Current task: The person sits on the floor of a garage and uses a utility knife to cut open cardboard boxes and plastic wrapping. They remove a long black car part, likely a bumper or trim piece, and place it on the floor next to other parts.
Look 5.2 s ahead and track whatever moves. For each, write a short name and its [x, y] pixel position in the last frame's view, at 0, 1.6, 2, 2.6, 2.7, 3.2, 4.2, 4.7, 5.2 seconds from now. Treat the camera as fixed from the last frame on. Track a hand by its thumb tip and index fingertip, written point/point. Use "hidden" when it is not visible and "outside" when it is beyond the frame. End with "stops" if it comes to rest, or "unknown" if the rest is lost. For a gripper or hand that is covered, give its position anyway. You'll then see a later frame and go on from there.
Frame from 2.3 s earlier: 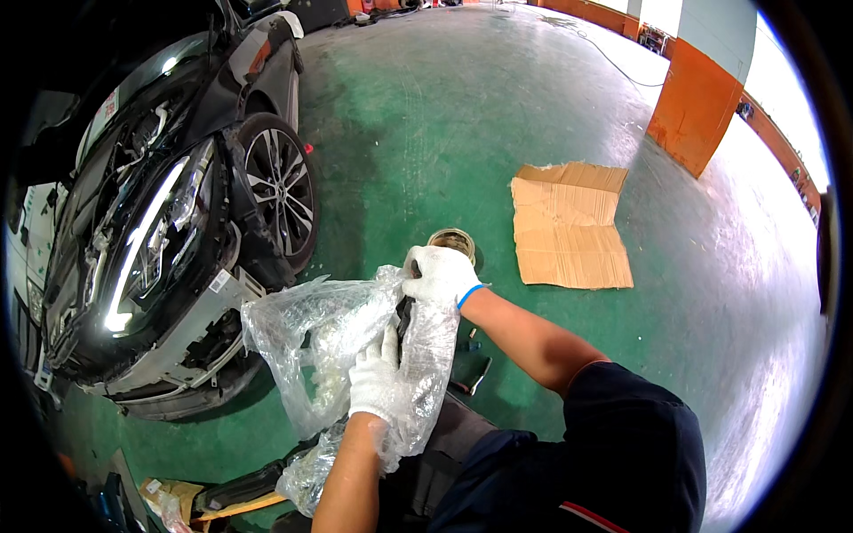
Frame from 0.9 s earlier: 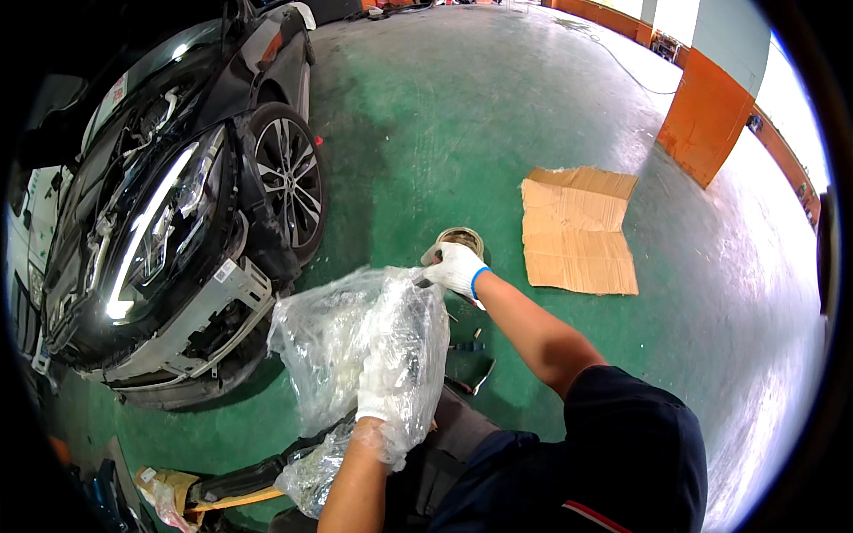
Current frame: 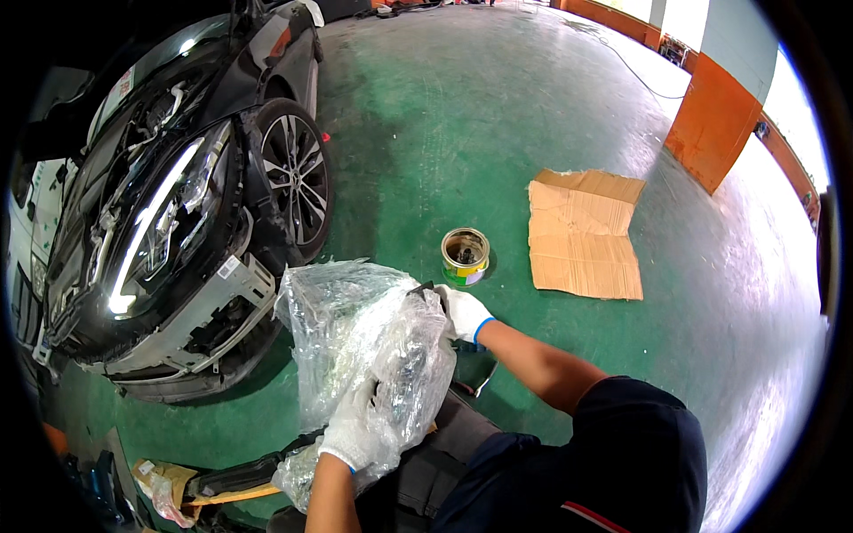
long black bumper part: [313, 437] [320, 440] [319, 439] [329, 431] [333, 431] [349, 426] [334, 432] [330, 436] [323, 434]
clear plastic wrap: [371, 353] [369, 357] [373, 356] [373, 355] [371, 356] [373, 365] [359, 377] [342, 398] [375, 411]
red and black utility knife: hidden [478, 391] [486, 390] [505, 387] stops
left hand: [391, 418]/[367, 375] [399, 431]/[363, 387] [397, 428]/[365, 387] [416, 444]/[405, 400] [416, 456]/[408, 419] [411, 472]/[373, 441] [430, 478]/[396, 446] [417, 485]/[384, 451] [343, 481]/[309, 453]
right hand: [437, 316]/[431, 291] [485, 399]/[490, 396] [471, 372]/[479, 364] [411, 355]/[399, 349] [410, 354]/[400, 351] [444, 347]/[448, 337] [428, 298]/[407, 277] [410, 256]/[392, 237] [418, 264]/[397, 242]

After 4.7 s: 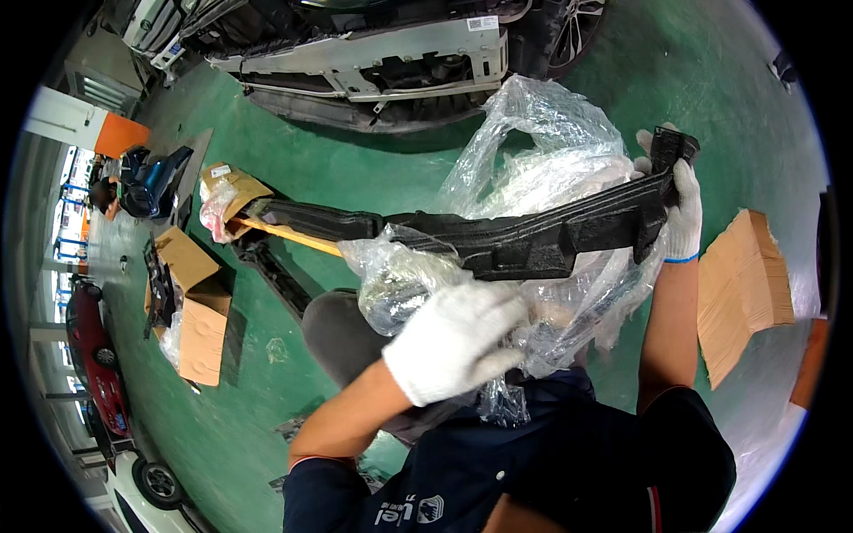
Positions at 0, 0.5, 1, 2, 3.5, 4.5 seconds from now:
long black bumper part: [460, 243] [473, 238] [447, 250] [461, 217] [450, 202] [486, 173]
clear plastic wrap: [533, 220] [535, 259] [511, 283] [510, 271] [541, 242] [596, 248]
long wooden stick: [307, 241] [314, 235] [317, 247] [318, 224] [329, 230] [299, 227]
brown cardboard sleeve: [236, 193] [250, 182] [232, 195] [244, 185] [221, 202] [224, 191]
red and white plastic bag: [216, 213] [229, 199] [213, 215] [223, 201] [199, 201] [207, 211]
left hand: [517, 362]/[524, 305] [444, 298]/[429, 244] [397, 364]/[378, 345] [411, 298]/[369, 232] [395, 266]/[380, 218] [394, 245]/[365, 198]
right hand: [680, 161]/[667, 129] [688, 175]/[672, 138] [688, 140]/[668, 116] [686, 82]/[662, 73] [561, 264]/[553, 245] [666, 293]/[664, 283]

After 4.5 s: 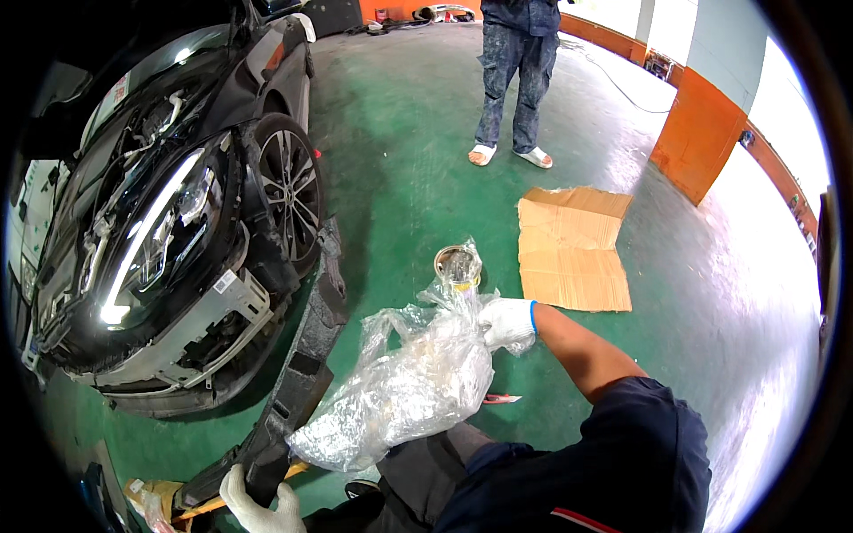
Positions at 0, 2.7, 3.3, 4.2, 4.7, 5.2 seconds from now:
long black bumper part: [291, 400] [305, 409] [294, 386] [183, 279] hidden hidden
clear plastic wrap: [413, 373] [422, 346] [422, 346] [422, 346] hidden hidden
long wooden stick: [213, 504] [246, 489] [238, 479] [237, 300] [63, 324] hidden
brown cardboard sleeve: [153, 498] [160, 513] [141, 517] outside [209, 481] [195, 500]
red and white plastic bag: [153, 514] [158, 531] outside outside [250, 484] [238, 491]
left hand: [278, 483]/[235, 466] [247, 490]/[220, 490] outside [214, 468]/[148, 422] [57, 359]/[32, 336] unknown
right hand: [489, 345]/[485, 339] [318, 439]/[310, 425] [347, 402]/[334, 389] [346, 76]/[359, 43] [400, 234]/[391, 212] [493, 407]/[500, 397]

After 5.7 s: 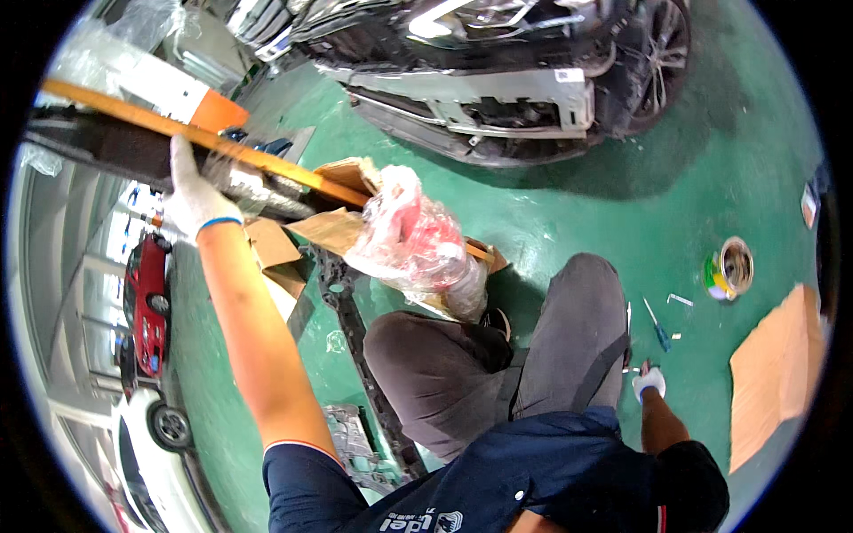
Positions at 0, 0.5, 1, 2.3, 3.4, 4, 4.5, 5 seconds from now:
long black bumper part: [127, 149] [151, 168] [136, 150] [130, 181] [148, 160] [160, 154] [149, 176] [152, 179]
red and black utility knife: [645, 368] [676, 256] [311, 86] [366, 165] [467, 199] [488, 192] [524, 242] [411, 251]
long wooden stick: [220, 144] [212, 147] [194, 128] [180, 149] [224, 139] [238, 128] [183, 151] [177, 149]
brown cardboard sleeve: [353, 224] [349, 229] [339, 232] [342, 244] [375, 217] [373, 210] [345, 268] [328, 252]
red and white plastic bag: [413, 240] [404, 246] [400, 249] [402, 260] [417, 243] [419, 236] [382, 225] [377, 223]
left hand: [178, 137]/[185, 153] [201, 178]/[185, 176] [196, 164]/[184, 164] [189, 194]/[178, 187] [369, 232]/[366, 205] [374, 212]/[367, 191] [333, 181]/[317, 166] [326, 187]/[309, 186]
right hand: [638, 374]/[646, 376] [665, 253]/[670, 248] [293, 84]/[287, 69] [331, 175]/[346, 172] [441, 215]/[442, 192] [497, 184]/[489, 182] [533, 244]/[534, 228] [418, 262]/[418, 239]

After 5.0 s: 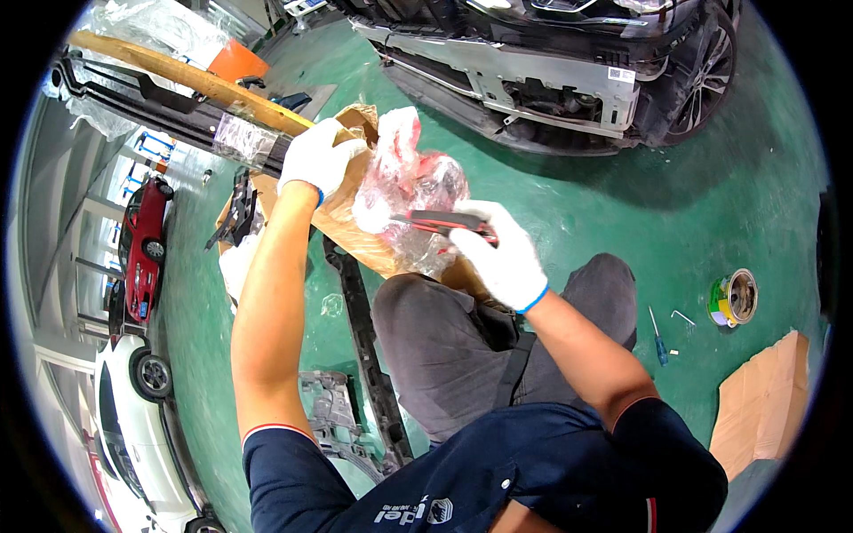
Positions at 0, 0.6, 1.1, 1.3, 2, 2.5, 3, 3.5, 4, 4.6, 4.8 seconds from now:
long black bumper part: [167, 113] [179, 92] [188, 86] [186, 93] [193, 93] [197, 86] [197, 74] [214, 66] [254, 161] [250, 163] [246, 164]
red and black utility knife: [444, 224] [401, 235] [478, 278] [470, 280] [454, 289] [488, 265] [490, 160] [557, 154] [606, 152] [490, 266] [487, 263]
long wooden stick: [200, 83] [224, 69] [229, 64] [227, 65] [237, 69] [236, 56] [241, 45] [258, 47] [343, 138] [341, 145] [336, 144]
brown cardboard sleeve: [353, 213] [366, 236] [374, 227] [377, 229] [383, 230] [389, 222] [389, 230] [416, 210] [419, 205] [408, 211] [404, 212]
red and white plastic bag: [411, 189] [417, 183] [428, 187] [427, 191] [427, 193] [443, 183] [450, 191] [487, 143] [525, 154] [514, 192] [514, 192]
left hand: [362, 144]/[342, 140] [379, 126]/[361, 124] [386, 125]/[361, 119] [386, 128]/[361, 122] [386, 126]/[359, 122] [395, 127]/[370, 121] [407, 127]/[381, 120] [403, 160]/[385, 154] [326, 218]/[319, 204] [321, 207]/[309, 206] [322, 207]/[310, 208]
right hand: [456, 238]/[457, 213] [416, 262]/[414, 227] [491, 296]/[483, 268] [480, 298]/[471, 269] [472, 315]/[456, 288] [501, 291]/[488, 262] [457, 233]/[480, 177] [516, 169]/[523, 142] [581, 175]/[599, 155] [502, 283]/[488, 251] [500, 280]/[484, 253]

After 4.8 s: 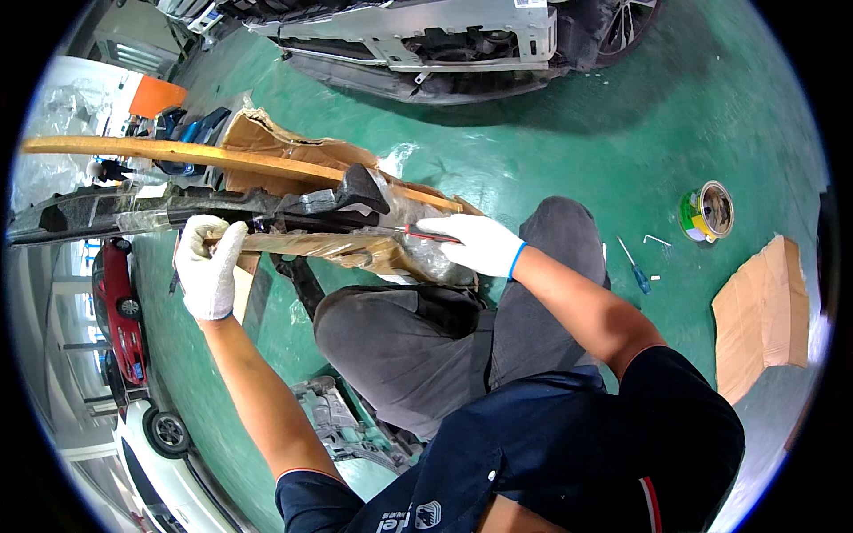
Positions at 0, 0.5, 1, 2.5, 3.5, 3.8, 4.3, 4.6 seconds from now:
long black bumper part: [153, 211] [160, 203] [164, 195] [179, 202] [118, 201] [120, 179] [155, 159] [157, 161]
red and black utility knife: [426, 233] [433, 237] [436, 196] [473, 210] [451, 191] [446, 186] [448, 163] [438, 179]
long wooden stick: [233, 159] [241, 153] [247, 150] [257, 159] [179, 148] [194, 131] [255, 119] [259, 120]
brown cardboard sleeve: [320, 207] [327, 205] [330, 205] [335, 209] [282, 232] [285, 226] [299, 223] [303, 223]
left hand: [237, 228]/[225, 233] [238, 226]/[224, 229] [230, 226]/[219, 242] [216, 221]/[214, 234] [192, 241]/[202, 235] [169, 252]/[195, 253] [132, 282]/[170, 298] [132, 270]/[166, 288]
right hand: [444, 248]/[421, 224] [451, 253]/[429, 229] [456, 212]/[437, 185] [491, 215]/[470, 204] [440, 237]/[450, 220] [446, 209]/[444, 200] [440, 207]/[446, 186] [451, 219]/[447, 195]

